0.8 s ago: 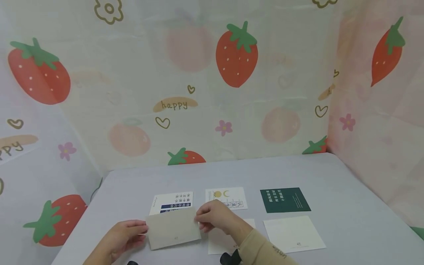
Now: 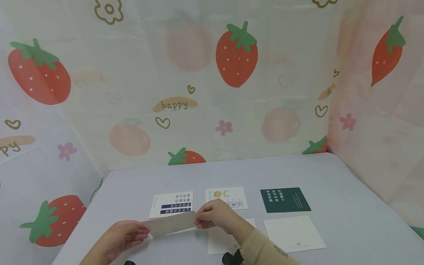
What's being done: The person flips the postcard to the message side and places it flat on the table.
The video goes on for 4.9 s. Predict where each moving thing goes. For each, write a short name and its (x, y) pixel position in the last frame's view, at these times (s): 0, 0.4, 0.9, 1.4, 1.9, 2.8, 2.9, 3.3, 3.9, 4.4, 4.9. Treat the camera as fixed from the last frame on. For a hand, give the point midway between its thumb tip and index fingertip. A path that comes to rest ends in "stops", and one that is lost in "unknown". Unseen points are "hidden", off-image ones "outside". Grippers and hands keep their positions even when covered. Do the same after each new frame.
white postcard with green stripe: (171, 224) (170, 227) (169, 226) (167, 235) (165, 238) stops
left hand: (148, 219) (150, 224) (148, 224) (146, 232) (144, 235) (144, 227) (145, 223) (162, 212) (184, 209) (197, 214) (198, 216)
right hand: (194, 211) (195, 215) (192, 217) (190, 225) (190, 227) (191, 220) (192, 217) (209, 205) (239, 199) (249, 204) (248, 209)

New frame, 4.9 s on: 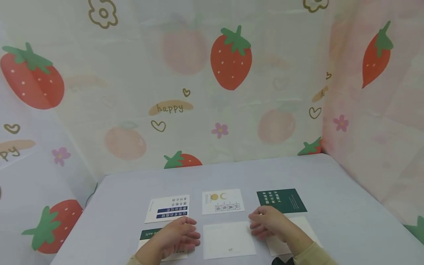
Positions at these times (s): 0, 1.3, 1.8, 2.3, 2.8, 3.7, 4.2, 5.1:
pink TIME WILL TELL postcard: (229, 239) (228, 241) (227, 240) (229, 237) (228, 225) (223, 220) (225, 225) (226, 231)
left hand: (195, 219) (199, 220) (202, 227) (203, 225) (198, 218) (198, 216) (200, 220) (201, 225)

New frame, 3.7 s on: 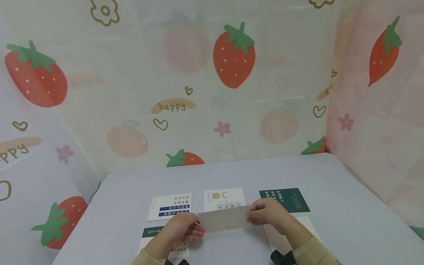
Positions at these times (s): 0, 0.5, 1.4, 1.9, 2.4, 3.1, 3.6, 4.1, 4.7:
pink TIME WILL TELL postcard: (225, 219) (226, 224) (228, 231) (230, 238) stops
left hand: (199, 215) (202, 219) (203, 223) (204, 231) (204, 229) (202, 227) (210, 217) (230, 212) (251, 214)
right hand: (241, 208) (241, 209) (243, 213) (245, 218) (246, 220) (246, 220) (251, 211) (273, 204) (298, 208)

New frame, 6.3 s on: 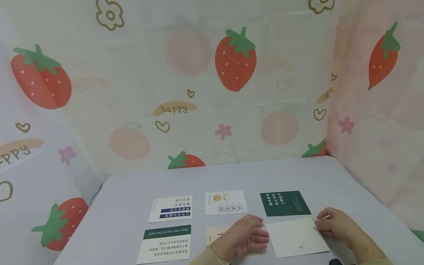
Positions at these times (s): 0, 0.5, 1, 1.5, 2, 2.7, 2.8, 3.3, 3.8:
cream postcard with red Chinese text: (296, 237) (297, 237) (295, 235) (292, 226) (290, 221) (293, 224) (293, 224) (297, 229) (302, 234)
left hand: (257, 215) (257, 218) (265, 229) (262, 219) (261, 216) (261, 218) (261, 219) (265, 222) (270, 228)
right hand: (306, 215) (305, 217) (303, 214) (303, 210) (304, 206) (300, 212) (302, 212) (306, 216) (309, 220)

